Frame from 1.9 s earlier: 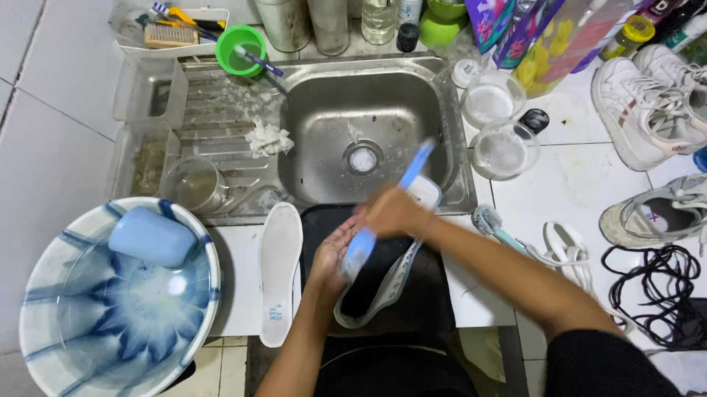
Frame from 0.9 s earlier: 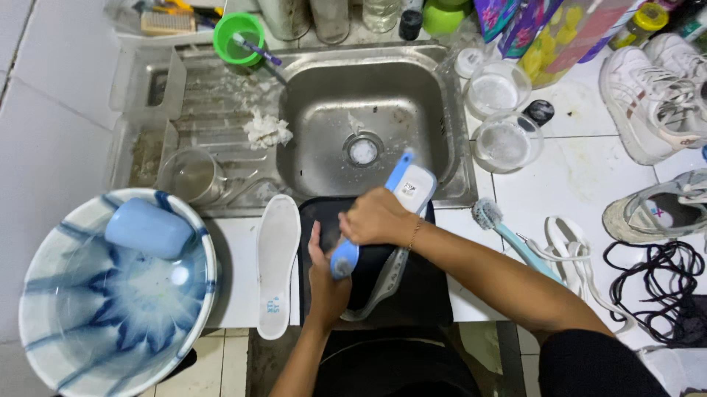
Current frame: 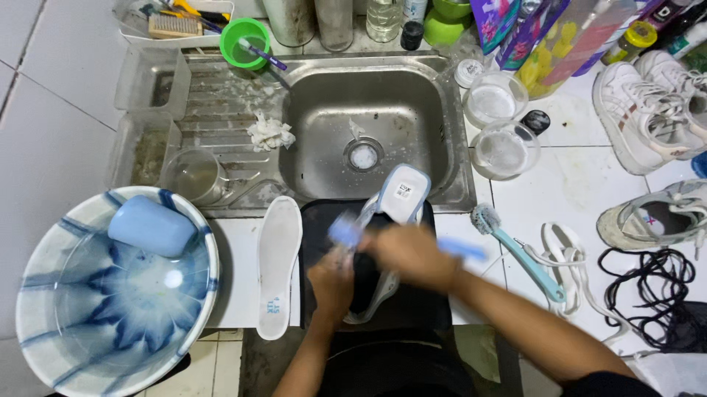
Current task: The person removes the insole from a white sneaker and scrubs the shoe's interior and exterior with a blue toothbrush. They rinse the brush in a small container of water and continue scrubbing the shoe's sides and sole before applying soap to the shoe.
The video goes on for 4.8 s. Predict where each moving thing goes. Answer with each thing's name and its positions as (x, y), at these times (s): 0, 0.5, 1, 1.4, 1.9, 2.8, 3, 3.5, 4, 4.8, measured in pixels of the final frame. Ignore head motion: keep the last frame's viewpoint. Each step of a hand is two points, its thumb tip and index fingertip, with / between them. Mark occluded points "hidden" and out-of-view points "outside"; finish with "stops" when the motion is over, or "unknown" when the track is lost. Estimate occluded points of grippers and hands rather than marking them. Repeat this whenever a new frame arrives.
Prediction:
white and blue unlaced sneaker: (381, 240) (381, 237) (376, 247) (380, 254) (381, 250) (383, 247) (383, 254) (380, 254) (378, 246) (362, 223)
blue long-handled brush: (409, 243) (408, 255) (427, 189) (373, 211) (377, 181) (395, 198) (390, 216) (429, 158) (513, 136) (529, 147)
left hand: (349, 252)/(343, 254) (347, 251)/(349, 262) (361, 225)/(360, 235) (354, 233)/(357, 240) (354, 231)/(349, 238) (349, 209)/(356, 244) (336, 204)/(348, 234) (332, 209)/(343, 238) (350, 241)/(355, 228) (336, 237)/(332, 225)
right hand: (366, 248)/(361, 234) (361, 254)/(370, 261) (389, 184)/(406, 206) (341, 235)/(363, 236) (340, 214)/(361, 218) (354, 203)/(382, 214) (354, 222)/(375, 234) (382, 166)/(409, 181) (509, 166)/(512, 145) (550, 172)/(543, 151)

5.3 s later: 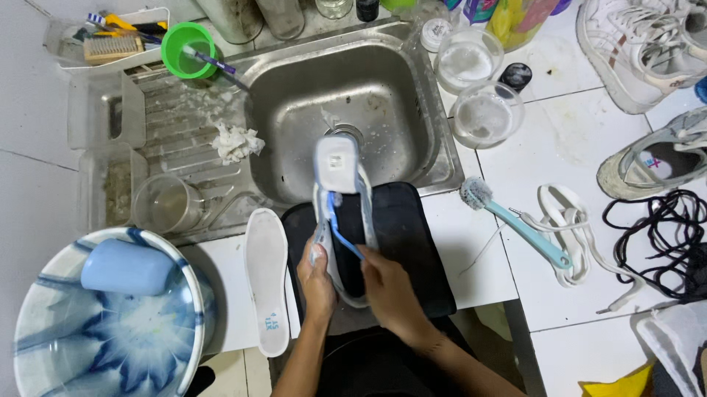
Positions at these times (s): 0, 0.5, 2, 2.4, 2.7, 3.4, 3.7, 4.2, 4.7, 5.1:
blue long-handled brush: (349, 245) (359, 299) (365, 230) (368, 287) (371, 277) (374, 282) (361, 268) (350, 245) (354, 282) (355, 270)
left hand: (318, 244)/(322, 225) (313, 247)/(317, 226) (328, 244)/(314, 233) (333, 261)/(328, 255) (318, 250)/(314, 239) (325, 246)/(328, 240) (329, 245)/(313, 226) (310, 245)/(323, 247) (311, 252)/(314, 242) (315, 250)/(322, 242)
right hand: (367, 272)/(356, 251) (379, 307)/(359, 295) (383, 266)/(374, 230) (382, 338)/(377, 312) (399, 326)/(382, 289) (426, 315)/(399, 285) (398, 298)/(375, 268) (382, 278)/(357, 251) (397, 311)/(370, 278) (395, 300)/(365, 267)

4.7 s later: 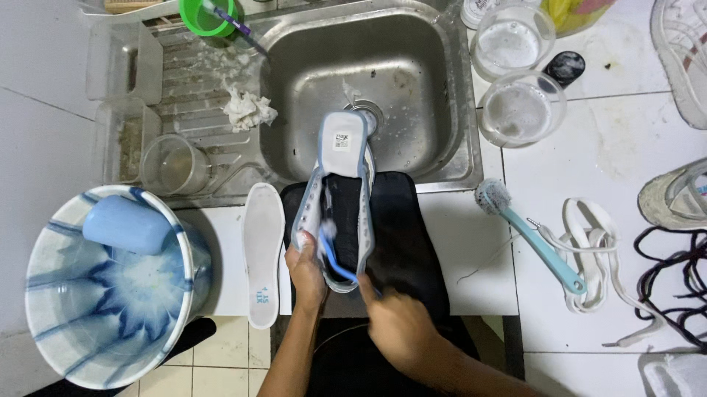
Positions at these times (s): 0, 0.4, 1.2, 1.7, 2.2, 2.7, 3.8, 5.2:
white and blue unlaced sneaker: (338, 198) (337, 200) (330, 197) (329, 201) (336, 210) (205, 115) (347, 233) (356, 232)
blue long-handled brush: (347, 272) (349, 260) (338, 223) (350, 250) (513, 195) (452, 230) (543, 85) (379, 182)
left hand: (308, 235)/(313, 224) (311, 234)/(321, 226) (307, 234)/(304, 204) (315, 233)/(305, 204) (346, 189)/(357, 188) (100, 113)/(110, 127) (314, 200)/(312, 209) (350, 191)/(358, 186)
right hand: (385, 309)/(363, 270) (385, 297)/(361, 258) (369, 272)/(351, 236) (391, 283)/(361, 249) (499, 235)/(484, 246) (451, 257)/(433, 245) (547, 121)/(549, 115) (417, 186)/(427, 173)

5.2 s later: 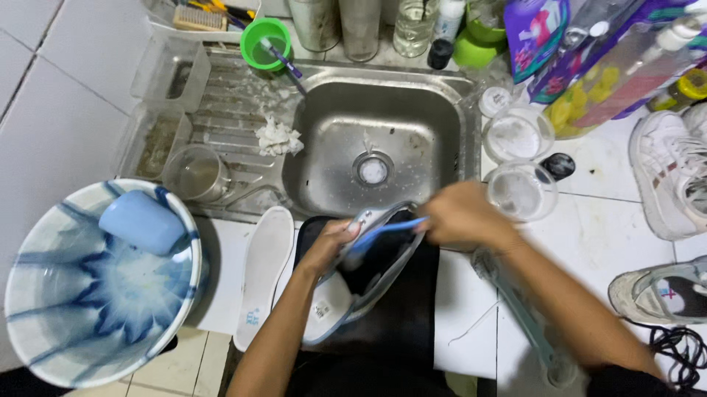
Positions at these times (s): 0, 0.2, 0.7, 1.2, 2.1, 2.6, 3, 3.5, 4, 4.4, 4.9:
blue long-handled brush: (392, 228) (385, 237) (412, 211) (601, 117) (365, 268) (352, 242) (343, 241) (348, 270) (350, 232) (362, 233) (385, 273)
left hand: (360, 231)/(367, 228) (363, 230)/(371, 229) (356, 223)/(362, 223) (323, 223)/(339, 219) (334, 245)/(334, 222) (330, 254)/(331, 227) (328, 252)/(328, 233) (331, 253)/(331, 240) (334, 246)/(333, 232) (330, 246)/(339, 232) (336, 253)/(335, 220)
right hand: (426, 239)/(436, 230) (412, 248)/(416, 241) (442, 220)/(459, 214) (596, 165)/(614, 149) (387, 303)/(379, 273) (362, 273)/(356, 254) (357, 277)/(351, 260) (362, 295)/(355, 276) (364, 256)/(359, 240) (378, 282)/(370, 246) (388, 292)/(397, 314)

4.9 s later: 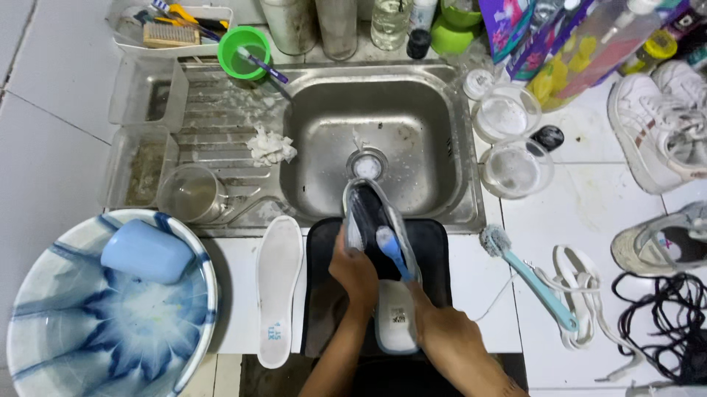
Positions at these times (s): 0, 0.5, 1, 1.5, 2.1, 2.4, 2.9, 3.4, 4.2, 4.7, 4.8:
white and blue unlaced sneaker: (383, 262) (379, 257) (380, 263) (382, 262) (383, 260) (367, 248) (380, 254) (378, 254) (379, 247) (368, 239) (374, 241)
blue long-handled brush: (402, 267) (379, 221) (389, 270) (405, 274) (567, 227) (539, 142) (492, 198) (399, 327) (386, 285) (370, 244) (373, 261)
left hand: (349, 254)/(342, 222) (350, 248)/(348, 221) (347, 251)/(343, 222) (349, 253)/(333, 214) (346, 216)/(361, 211) (316, 248)/(307, 261) (360, 287)/(352, 278) (354, 277)/(346, 255) (366, 283)/(351, 255) (360, 285)/(350, 256) (356, 284)/(347, 256)
right hand: (410, 284)/(419, 305) (393, 251)/(389, 232) (402, 293)/(387, 270) (425, 303)/(410, 279) (580, 243)/(550, 223) (542, 158)/(540, 153) (528, 229)/(515, 213) (422, 374)/(407, 332) (395, 324)/(396, 291) (381, 268)/(378, 258) (388, 296)/(381, 281)

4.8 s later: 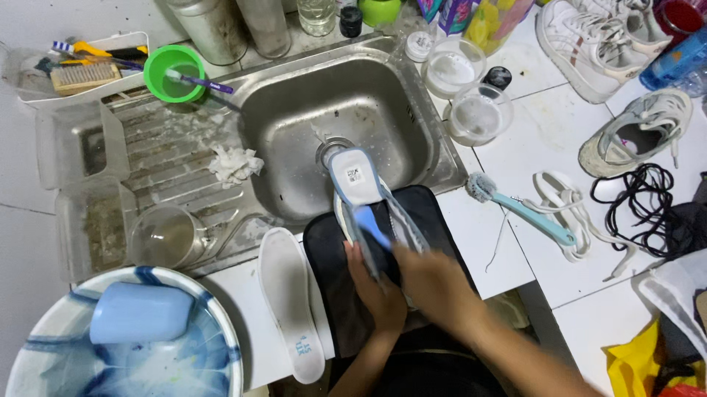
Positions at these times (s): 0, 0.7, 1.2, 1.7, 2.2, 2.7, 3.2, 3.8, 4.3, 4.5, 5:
white and blue unlaced sneaker: (376, 223) (366, 220) (363, 220) (368, 219) (377, 225) (379, 234) (422, 264) (415, 255) (411, 259) (385, 241) (346, 182)
blue long-handled brush: (384, 240) (383, 217) (369, 225) (383, 217) (381, 247) (481, 239) (516, 67) (524, 63) (387, 227) (372, 256) (527, 256)
left hand: (373, 269)/(355, 245) (373, 267)/(352, 246) (368, 265)/(348, 244) (369, 266)/(353, 247) (373, 273)/(349, 246) (352, 264)/(363, 278) (373, 242)/(368, 251) (309, 216)/(311, 204) (318, 237)/(315, 235) (305, 238)/(316, 235) (272, 319)/(275, 252)
right hand: (410, 269)/(398, 257) (395, 248)/(386, 228) (390, 244)/(376, 224) (399, 239)/(389, 220) (408, 275)/(392, 256) (512, 250)/(484, 242) (531, 71)/(525, 66) (536, 65)/(534, 59) (415, 236)/(415, 230) (416, 235)/(412, 232) (539, 272)/(514, 213)

